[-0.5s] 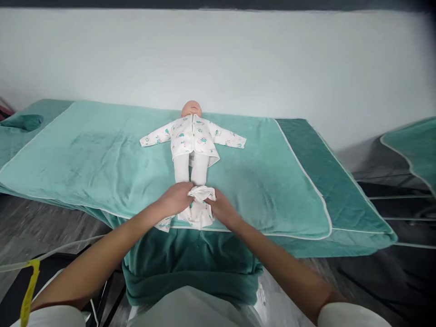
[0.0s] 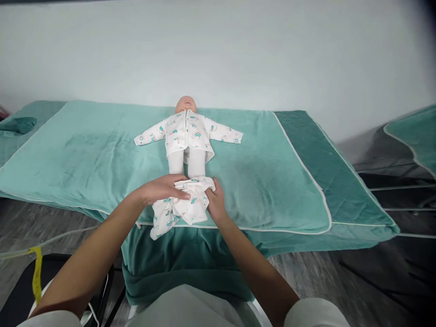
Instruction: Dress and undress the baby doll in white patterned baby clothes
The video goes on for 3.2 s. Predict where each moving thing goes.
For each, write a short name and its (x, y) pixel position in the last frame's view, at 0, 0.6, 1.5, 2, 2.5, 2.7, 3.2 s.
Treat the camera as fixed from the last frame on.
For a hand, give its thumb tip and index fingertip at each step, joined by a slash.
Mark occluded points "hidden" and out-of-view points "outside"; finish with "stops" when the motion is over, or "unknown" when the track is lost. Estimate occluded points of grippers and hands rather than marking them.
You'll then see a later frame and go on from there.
white patterned baby pants: (185, 203) (185, 178) (179, 173) (179, 170) (183, 168) (183, 170) (182, 173)
left hand: (192, 197)/(192, 190) (191, 161)/(190, 157) (185, 140)/(179, 148) (181, 147)/(177, 148) (184, 150)/(183, 153) (183, 155)/(184, 156) (181, 153)/(183, 157)

